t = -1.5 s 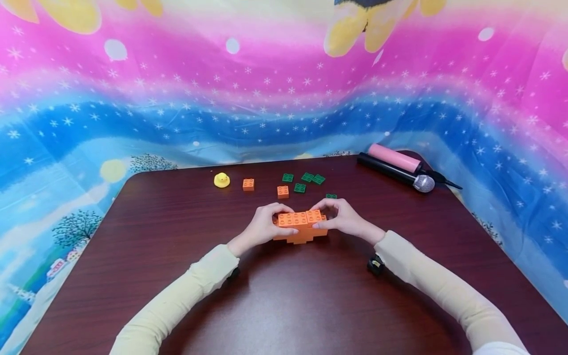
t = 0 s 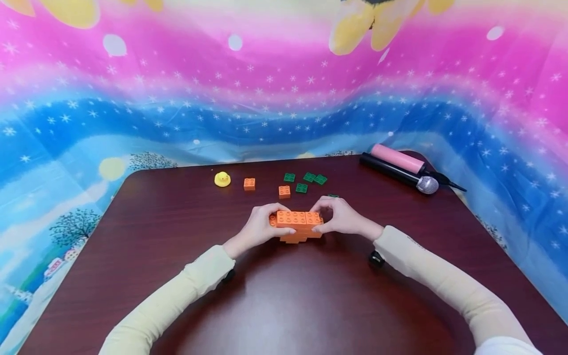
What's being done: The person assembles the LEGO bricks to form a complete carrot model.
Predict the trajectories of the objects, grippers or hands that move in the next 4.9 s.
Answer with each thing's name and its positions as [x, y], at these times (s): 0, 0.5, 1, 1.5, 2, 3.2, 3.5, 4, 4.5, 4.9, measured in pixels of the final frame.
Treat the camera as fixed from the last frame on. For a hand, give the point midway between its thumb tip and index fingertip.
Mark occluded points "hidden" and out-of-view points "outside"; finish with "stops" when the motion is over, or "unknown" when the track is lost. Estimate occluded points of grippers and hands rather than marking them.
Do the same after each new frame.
left hand: [289, 222] [289, 224] [290, 224] [289, 225] [290, 225] [290, 224] [275, 202] [251, 182] stops

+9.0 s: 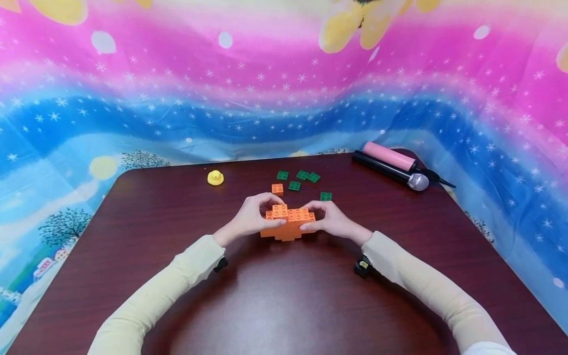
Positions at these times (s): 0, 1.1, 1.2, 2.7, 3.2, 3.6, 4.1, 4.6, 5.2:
small orange LEGO brick: [277, 189] [277, 189] [277, 189] [277, 189] [277, 189] [277, 189] [276, 192] [287, 187] [296, 207]
right hand: [294, 219] [292, 215] [292, 215] [290, 217] [285, 192] [278, 188] [272, 190] [284, 187] [292, 207]

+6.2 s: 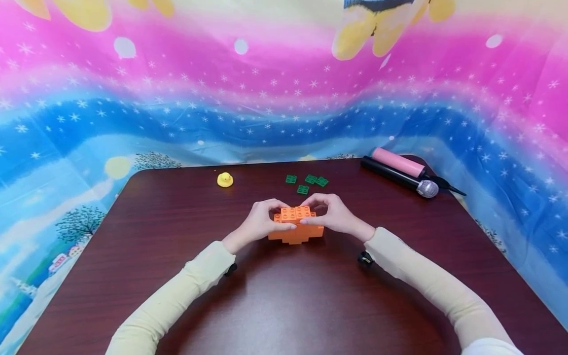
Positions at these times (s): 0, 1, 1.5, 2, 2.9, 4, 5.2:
green square LEGO plate: hidden hidden hidden [333, 201] [331, 199] [311, 208] [311, 210]
right hand: [296, 215] [297, 216] [319, 197] [335, 199] [325, 199] [305, 210] [306, 211]

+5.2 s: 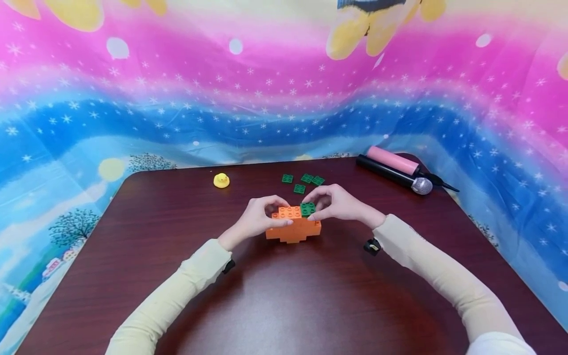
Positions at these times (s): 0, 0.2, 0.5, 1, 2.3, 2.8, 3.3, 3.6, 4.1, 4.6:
green square LEGO plate: [299, 188] [299, 188] [299, 188] [299, 188] [299, 189] [299, 189] [300, 188] [297, 183] [288, 193] [284, 207]
right hand: [302, 210] [308, 193] [307, 187] [302, 189] [296, 190] [296, 191] [297, 189] [294, 185] [285, 194] [279, 208]

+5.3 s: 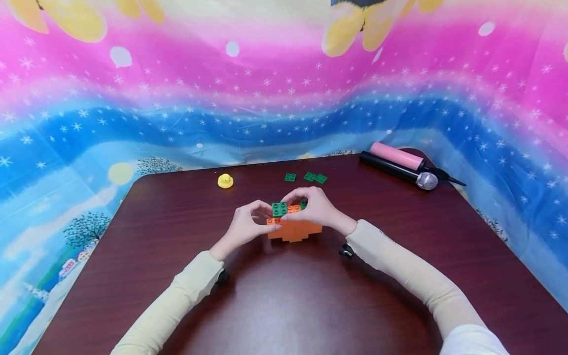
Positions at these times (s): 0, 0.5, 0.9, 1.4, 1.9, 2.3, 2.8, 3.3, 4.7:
left hand: [273, 220] [271, 221] [272, 221] [272, 220] [272, 221] [273, 221] [273, 220] [278, 218] [285, 216]
right hand: [279, 210] [278, 211] [278, 213] [278, 213] [286, 209] [295, 216] [295, 215] [296, 215] [320, 178]

